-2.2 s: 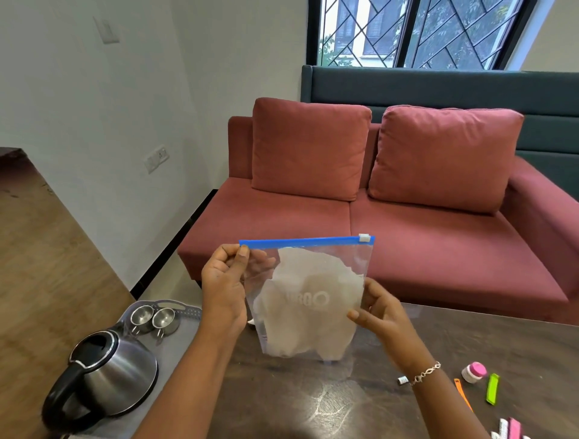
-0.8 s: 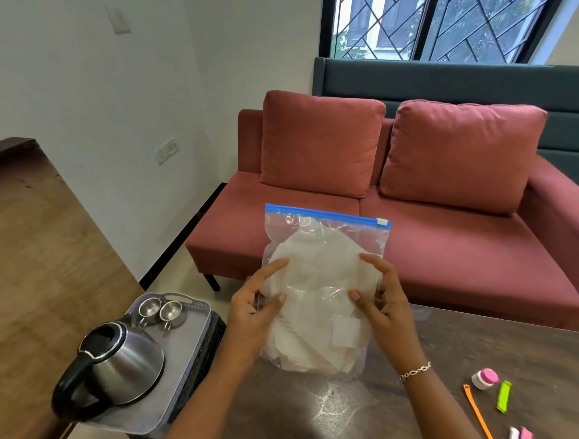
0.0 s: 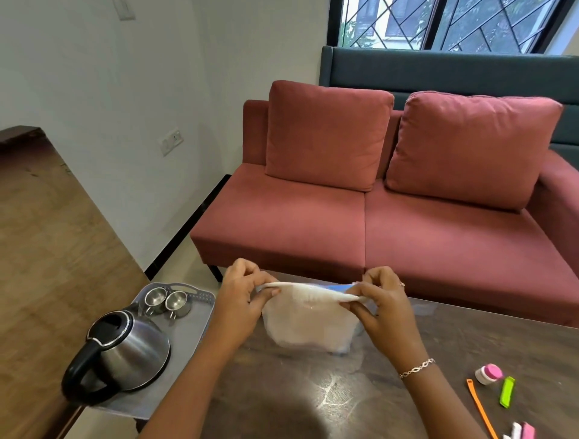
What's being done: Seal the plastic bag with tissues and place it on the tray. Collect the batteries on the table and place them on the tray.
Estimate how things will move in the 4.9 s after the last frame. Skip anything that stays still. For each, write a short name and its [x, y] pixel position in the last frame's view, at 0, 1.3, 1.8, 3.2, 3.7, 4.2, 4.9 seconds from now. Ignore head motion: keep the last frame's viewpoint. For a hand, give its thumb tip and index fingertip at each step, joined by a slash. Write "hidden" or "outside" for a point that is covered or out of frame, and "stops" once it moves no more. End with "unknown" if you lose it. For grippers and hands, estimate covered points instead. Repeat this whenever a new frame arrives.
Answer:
clear zip bag with tissues: [310, 310] [167, 292] [145, 305] [151, 315] [157, 312] stops
left hand: [276, 286]/[280, 283] [153, 280]/[154, 277] [128, 295]/[127, 289] [127, 315]/[140, 305] [154, 299]/[151, 283] [251, 358]/[233, 328] [369, 412]/[348, 364]
right hand: [344, 303]/[347, 297] [172, 293]/[168, 280] [148, 307]/[146, 297] [161, 307]/[162, 301] [196, 310]/[204, 292] [294, 355]/[299, 325] [406, 413]/[413, 376]

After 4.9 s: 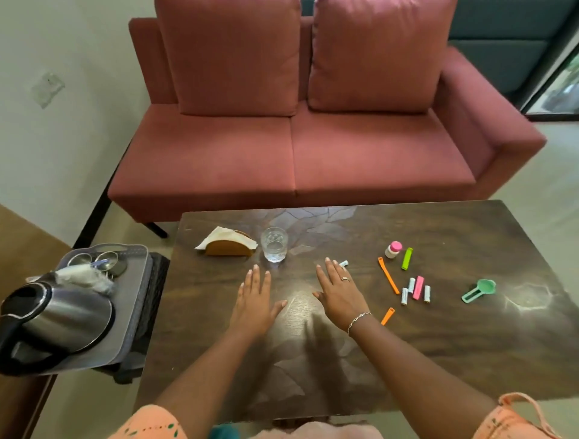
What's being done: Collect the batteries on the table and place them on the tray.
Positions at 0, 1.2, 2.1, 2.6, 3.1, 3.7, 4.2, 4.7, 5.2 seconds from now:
white battery: [344, 264] [344, 264] [341, 270] [339, 273] [268, 289] [101, 339] [106, 354] [110, 353] [113, 351]
white battery: [411, 285] [411, 285] [403, 287] [394, 280] [321, 284] [154, 312] [104, 333] [115, 350] [115, 340]
left hand: [286, 296]/[266, 266] [366, 291]/[352, 271] [339, 263]/[341, 257] [336, 273]/[335, 268] [266, 289]/[262, 284] [100, 338]/[97, 335] [94, 352]/[93, 352] [95, 343]/[94, 355] [100, 352]/[104, 350]
right hand: [315, 288]/[320, 260] [425, 298]/[418, 281] [408, 282]/[402, 279] [393, 281]/[398, 281] [321, 285]/[326, 284] [153, 312]/[159, 310] [108, 330]/[111, 329] [113, 339]/[115, 340] [117, 337]/[120, 340]

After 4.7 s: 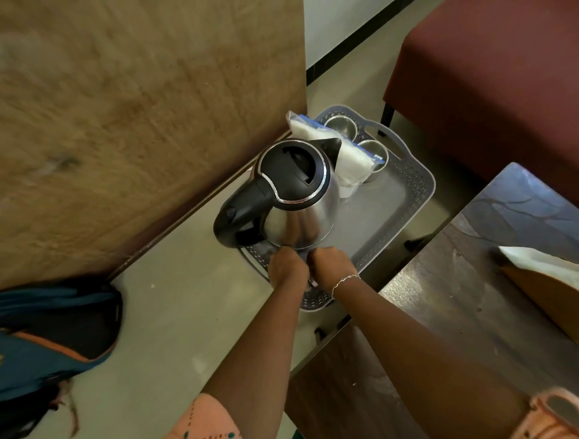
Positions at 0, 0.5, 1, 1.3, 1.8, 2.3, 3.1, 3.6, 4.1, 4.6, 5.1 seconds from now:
white battery: [307, 283] [310, 285] [314, 287] [312, 285] hidden hidden [385, 201] stops
white battery: [312, 281] [323, 276] [336, 269] stops
left hand: [299, 252]/[286, 257] [300, 273]/[302, 268] [305, 277]/[313, 253] [308, 286]/[314, 271] [325, 276]/[320, 259] [329, 279]/[324, 262] [499, 405]/[492, 348] outside outside outside outside
right hand: [318, 265]/[315, 264] [325, 272]/[322, 272] [365, 279]/[352, 260] [378, 290]/[371, 266] [384, 290]/[405, 254] [428, 326]/[452, 287] [564, 434]/outside outside outside outside outside

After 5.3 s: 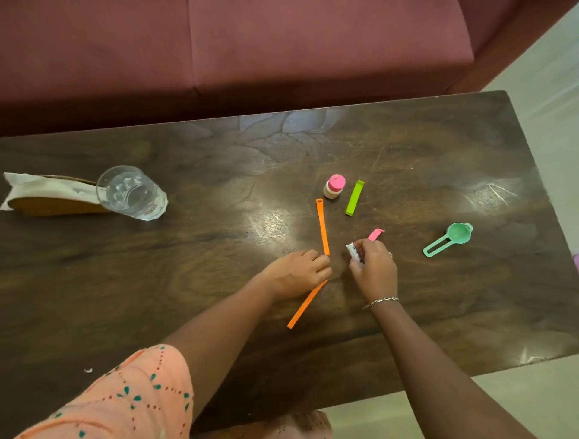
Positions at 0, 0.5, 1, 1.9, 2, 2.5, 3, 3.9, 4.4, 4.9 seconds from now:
white battery: [353, 253] [205, 255] [34, 284] outside outside outside outside outside stops
left hand: [311, 272]/[316, 273] [152, 305]/[161, 301] outside outside outside outside outside outside outside [2, 260]/outside
right hand: [352, 258]/[352, 249] [201, 259]/[204, 247] [26, 290]/[24, 278] outside outside outside outside outside outside [26, 253]/[5, 214]

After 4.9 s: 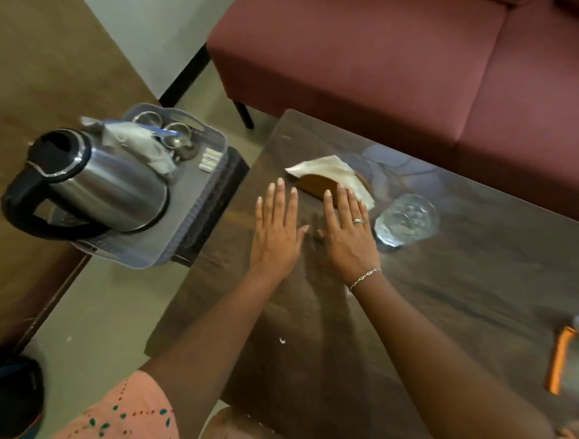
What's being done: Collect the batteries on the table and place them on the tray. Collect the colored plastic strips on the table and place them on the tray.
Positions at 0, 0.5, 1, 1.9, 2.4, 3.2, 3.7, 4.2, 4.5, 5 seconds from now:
green plastic clip strip: hidden outside outside outside outside [504, 340] [330, 265] [186, 190] [201, 183] [209, 184]
pink plastic clip strip: hidden outside outside outside outside [542, 383] [378, 287] [259, 237] [253, 245] [242, 233]
left hand: [305, 223]/[288, 186] [460, 341]/[450, 293] [562, 406]/[556, 353] outside outside [501, 347]/[501, 344] [324, 271]/[320, 268] [186, 194]/[179, 193] [199, 187]/[193, 186] [208, 191]/[203, 190]
right hand: [319, 227]/[329, 191] [486, 333]/[508, 301] outside outside outside [546, 385]/[560, 389] [366, 284]/[377, 282] [252, 238]/[259, 232] [245, 245]/[253, 237] [235, 234]/[242, 226]

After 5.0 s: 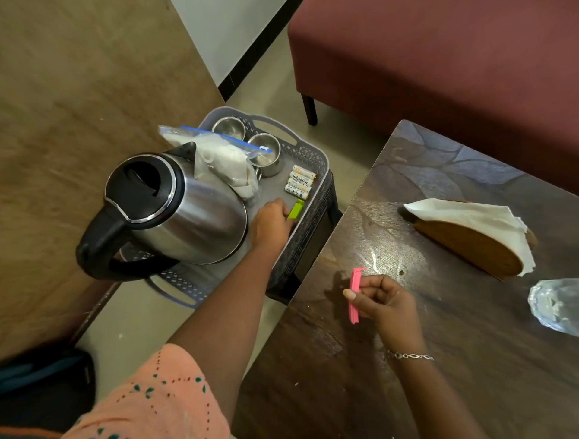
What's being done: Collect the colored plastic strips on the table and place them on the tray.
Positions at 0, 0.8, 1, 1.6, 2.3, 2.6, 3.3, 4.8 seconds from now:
pink plastic clip strip: [354, 295] [325, 259] [285, 219] [275, 216] [278, 222] [280, 221] hidden hidden
left hand: [293, 219]/[287, 217] [266, 260]/[269, 269] [267, 259]/[271, 265] [270, 260]/[272, 271] [271, 260]/[271, 270] [270, 260]/[270, 270] [458, 382]/[413, 348] outside
right hand: [344, 296]/[353, 285] [316, 257]/[328, 238] [289, 209]/[300, 203] [283, 197]/[286, 188] [293, 188]/[287, 185] [304, 183]/[303, 170] [541, 426]/[567, 389] outside

